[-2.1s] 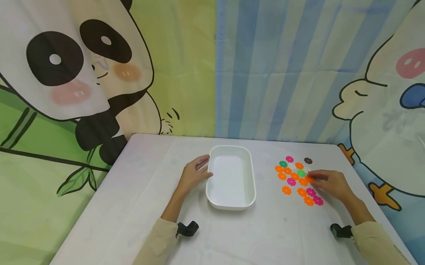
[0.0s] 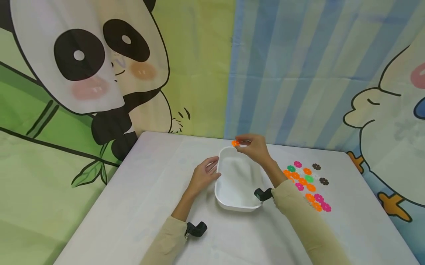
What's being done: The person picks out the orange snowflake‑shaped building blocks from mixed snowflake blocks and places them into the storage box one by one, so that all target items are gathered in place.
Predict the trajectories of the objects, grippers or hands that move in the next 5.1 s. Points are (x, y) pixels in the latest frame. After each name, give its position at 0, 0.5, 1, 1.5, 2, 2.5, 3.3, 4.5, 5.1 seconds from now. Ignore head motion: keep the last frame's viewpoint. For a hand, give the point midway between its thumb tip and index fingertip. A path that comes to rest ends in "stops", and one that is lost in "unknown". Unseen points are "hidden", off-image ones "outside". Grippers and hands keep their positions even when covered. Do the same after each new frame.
orange snowflake block: (235, 144) (225, 155) (225, 161) stops
orange snowflake block: (310, 198) (310, 198) (310, 198) (310, 198) (310, 198) (310, 198) (311, 196) (264, 153) (231, 148)
right hand: (234, 143) (224, 155) (223, 160) (225, 154) (275, 149) (310, 188) (309, 198) (262, 154) (228, 148)

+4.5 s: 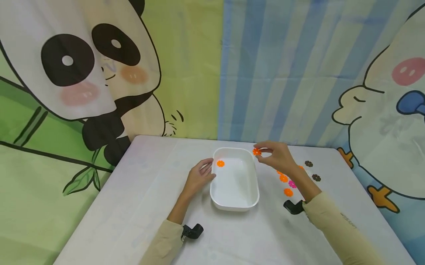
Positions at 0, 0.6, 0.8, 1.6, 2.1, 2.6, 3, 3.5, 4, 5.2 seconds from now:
orange snowflake block: (256, 152) (224, 149) (222, 154) (218, 164) (219, 169) stops
right hand: (254, 153) (221, 149) (219, 154) (215, 165) (216, 170) (217, 156) (253, 145) (280, 168) (281, 173) (280, 174)

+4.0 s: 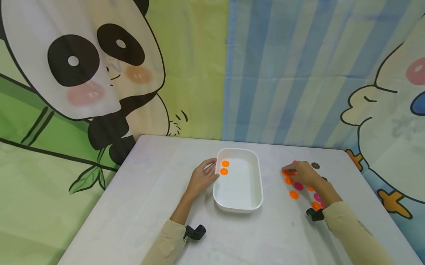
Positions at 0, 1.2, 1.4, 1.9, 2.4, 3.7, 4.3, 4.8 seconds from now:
orange snowflake block: (286, 173) (288, 172) (289, 172) (283, 173) (282, 172) (283, 169) (252, 155) (228, 153)
right hand: (286, 175) (285, 176) (286, 175) (284, 171) (281, 173) (281, 165) (251, 150) (228, 149)

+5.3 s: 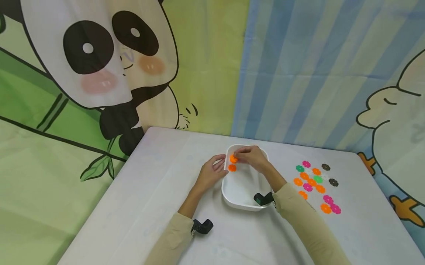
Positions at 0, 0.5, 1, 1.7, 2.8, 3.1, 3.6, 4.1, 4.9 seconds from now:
orange snowflake block: (234, 158) (231, 168) (232, 175) stops
right hand: (233, 154) (230, 163) (230, 170) (231, 169) (234, 169) (235, 173) (236, 176) (235, 170) (286, 160)

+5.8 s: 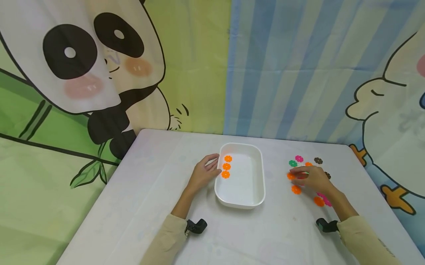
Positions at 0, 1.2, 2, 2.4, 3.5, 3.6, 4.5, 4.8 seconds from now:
orange snowflake block: (291, 176) (291, 176) (270, 162) (240, 163) (224, 180) stops
right hand: (291, 177) (290, 178) (269, 164) (239, 165) (223, 182) (223, 182) (236, 168) (269, 166)

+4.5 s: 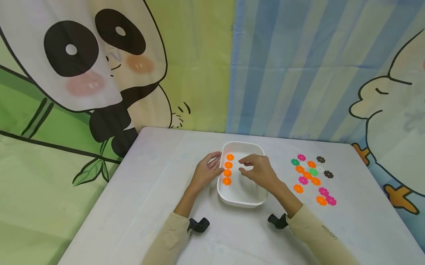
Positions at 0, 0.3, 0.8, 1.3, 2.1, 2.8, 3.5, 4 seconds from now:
orange snowflake block: (299, 169) (299, 169) (299, 169) (300, 169) (299, 168) (297, 164) (262, 166) (234, 180)
right hand: (238, 167) (271, 165) (306, 174) (300, 171) (298, 170) (295, 165) (260, 168) (232, 183)

